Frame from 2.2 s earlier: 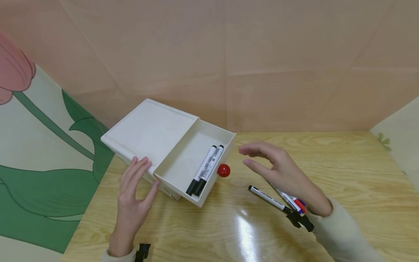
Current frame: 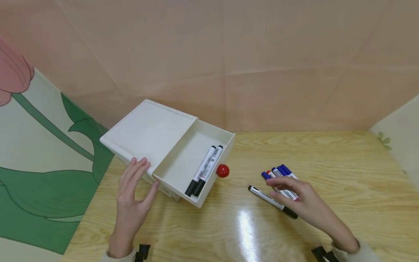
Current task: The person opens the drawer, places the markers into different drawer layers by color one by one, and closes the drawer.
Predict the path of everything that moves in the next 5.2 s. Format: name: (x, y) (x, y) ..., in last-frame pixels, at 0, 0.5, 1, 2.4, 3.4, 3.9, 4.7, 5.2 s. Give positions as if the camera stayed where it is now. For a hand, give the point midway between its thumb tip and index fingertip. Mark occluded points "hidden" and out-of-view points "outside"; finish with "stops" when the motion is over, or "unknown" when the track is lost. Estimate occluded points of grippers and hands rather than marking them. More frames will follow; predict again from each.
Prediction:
right hand: (276, 189) (281, 196) (284, 202) (291, 210) (287, 211) (291, 206) (289, 202) (290, 201)

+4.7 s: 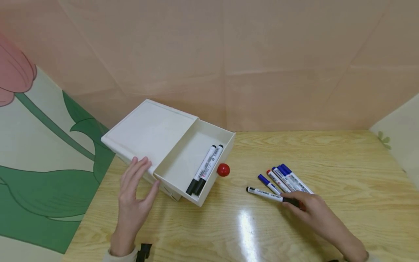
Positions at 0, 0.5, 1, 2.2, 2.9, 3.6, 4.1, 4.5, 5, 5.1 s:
white marker with black cap: (273, 197) (274, 196) (274, 195) (273, 186) (270, 177) (273, 169) (266, 160) (257, 155) (242, 150) (238, 149)
right hand: (289, 202) (290, 200) (291, 198) (292, 186) (293, 176) (299, 165) (292, 156) (282, 148) (266, 142) (264, 141)

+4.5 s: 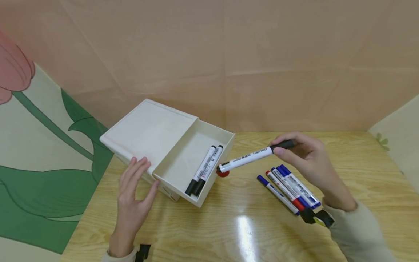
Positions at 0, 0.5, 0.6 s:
white marker with black cap: (257, 156) (242, 150) (238, 150)
right hand: (281, 149) (266, 143) (264, 142)

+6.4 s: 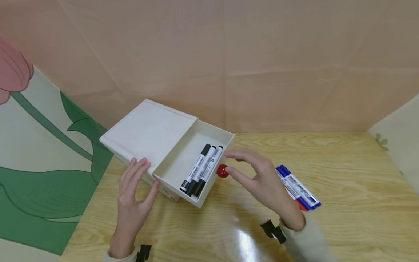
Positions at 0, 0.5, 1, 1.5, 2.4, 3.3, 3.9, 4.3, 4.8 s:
white top drawer with red knob: (194, 162) (194, 162) (195, 162) (195, 162) (195, 163) (188, 158) (184, 156) (181, 156) (180, 154)
right hand: (234, 163) (232, 170) (230, 172) (231, 172) (229, 171) (212, 164) (201, 158) (196, 155) (193, 153)

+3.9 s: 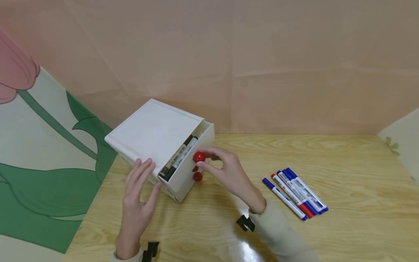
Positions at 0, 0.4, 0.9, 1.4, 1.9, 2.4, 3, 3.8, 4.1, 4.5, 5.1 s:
white middle drawer with red knob: (185, 178) (185, 178) (185, 178) (185, 178) (185, 178) (188, 166) (188, 168) (194, 173) (197, 174) (201, 177) (203, 179)
right hand: (205, 158) (200, 156) (197, 153) (197, 153) (200, 166) (199, 167) (201, 168) (214, 176) (220, 180) (228, 186) (234, 191)

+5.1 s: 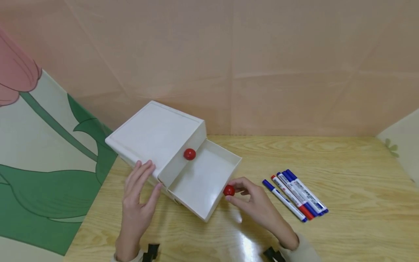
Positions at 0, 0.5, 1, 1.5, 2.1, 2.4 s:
right hand: (234, 192) (235, 193) (245, 192) (265, 196) (281, 201) (291, 205)

